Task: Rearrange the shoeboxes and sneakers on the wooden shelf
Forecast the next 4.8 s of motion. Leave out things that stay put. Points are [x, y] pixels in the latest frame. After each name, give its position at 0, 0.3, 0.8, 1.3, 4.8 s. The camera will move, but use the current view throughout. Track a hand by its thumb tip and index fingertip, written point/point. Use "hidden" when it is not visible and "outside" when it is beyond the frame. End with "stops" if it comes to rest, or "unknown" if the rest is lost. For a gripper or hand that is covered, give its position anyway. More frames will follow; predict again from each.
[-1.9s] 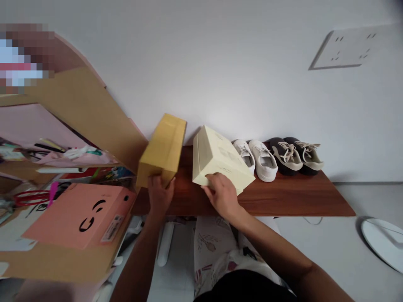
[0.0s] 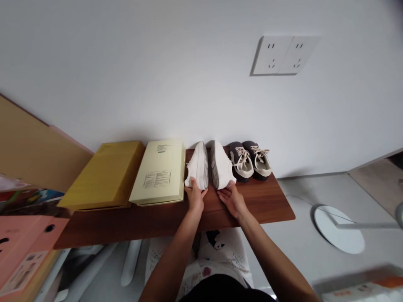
yellow shoebox: [106, 176] [106, 176] [106, 176] [106, 176] [77, 184]
black sneaker with cream stripe: [258, 159] [258, 159] [268, 155] [259, 157] [253, 165]
left hand: [190, 179]/[191, 180] [220, 203]/[214, 194] [251, 167]/[250, 168] [250, 181]/[240, 168] [37, 186]/[51, 189]
right hand: [231, 183]/[224, 186] [260, 198]/[261, 193] [274, 169]/[280, 167] [271, 169]/[279, 170] [64, 188]/[100, 173]

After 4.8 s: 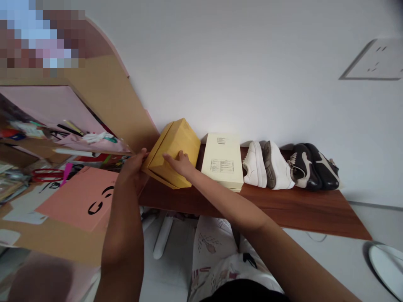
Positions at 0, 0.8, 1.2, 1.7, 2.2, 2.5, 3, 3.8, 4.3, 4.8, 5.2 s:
right hand: [165, 155]/[178, 150] [179, 164]/[189, 151] [173, 170]/[178, 158] [177, 172]/[188, 160] [182, 176]/[192, 167] [181, 177]/[192, 169] [244, 183]/[244, 176] unknown

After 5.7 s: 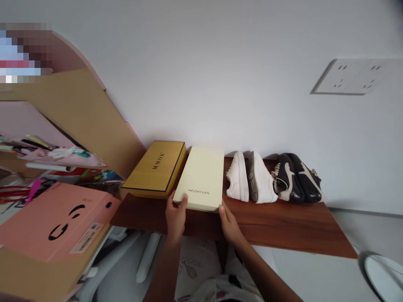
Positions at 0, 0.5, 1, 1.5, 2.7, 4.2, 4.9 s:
white sneaker: [237, 178] [237, 178] [237, 178] [240, 174] [240, 168] [238, 175] [238, 175]
white sneaker: [261, 180] [261, 180] [261, 180] [263, 178] [259, 172] [258, 177] [258, 177]
black sneaker with cream stripe: [288, 179] [288, 179] [288, 179] [288, 179] [288, 179] [278, 172] [284, 175]
black sneaker with cream stripe: [307, 179] [307, 179] [307, 179] [307, 179] [307, 179] [299, 173] [307, 175]
left hand: [184, 195]/[176, 191] [188, 189]/[180, 186] [215, 208]/[202, 195] [245, 194]/[233, 186] [246, 193]/[247, 188] [294, 197]/[296, 190] [295, 202]/[298, 187]
right hand: [221, 208]/[218, 196] [224, 198]/[218, 190] [272, 207]/[268, 199] [261, 198]/[268, 192] [257, 196]/[256, 188] [307, 197]/[307, 190] [304, 195]/[300, 187]

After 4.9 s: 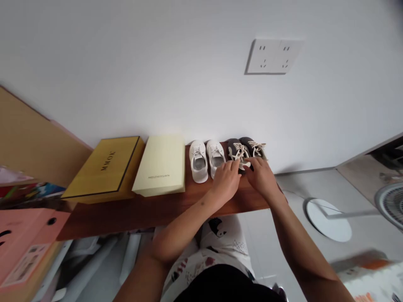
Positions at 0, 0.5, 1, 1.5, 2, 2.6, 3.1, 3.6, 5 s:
left hand: [238, 175]/[240, 162] [129, 212]/[125, 211] [82, 190]/[81, 190] [113, 201]/[112, 199] [115, 203]/[114, 206] [192, 191]/[192, 183] [201, 170]/[199, 168] [193, 170]/[194, 172] [243, 161]/[244, 162]
right hand: [245, 167]/[244, 162] [170, 202]/[173, 203] [164, 183]/[173, 180] [148, 197]/[144, 194] [155, 201]/[152, 203] [214, 182]/[218, 176] [222, 170]/[229, 168] [229, 172]/[230, 171] [270, 157]/[272, 157]

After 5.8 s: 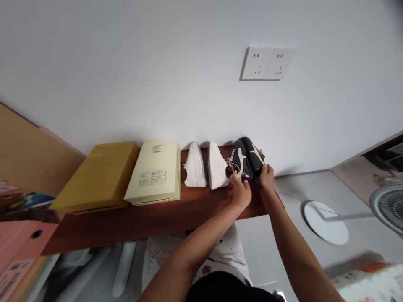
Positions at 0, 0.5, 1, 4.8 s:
left hand: [245, 184]/[237, 171] [166, 214]/[167, 208] [47, 232]/[53, 229] unknown
right hand: [266, 166]/[267, 165] [231, 209]/[233, 201] [97, 248]/[116, 222] [107, 199]/[124, 190]

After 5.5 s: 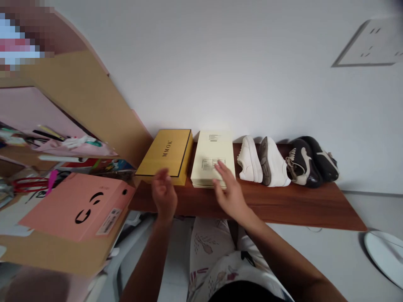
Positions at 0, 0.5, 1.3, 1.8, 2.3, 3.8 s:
cream shoebox: [213, 158] [213, 158] [207, 155] [216, 154] [222, 154] [213, 158]
right hand: [214, 183]/[211, 167] [231, 174]/[232, 170] [229, 176]/[228, 168] unknown

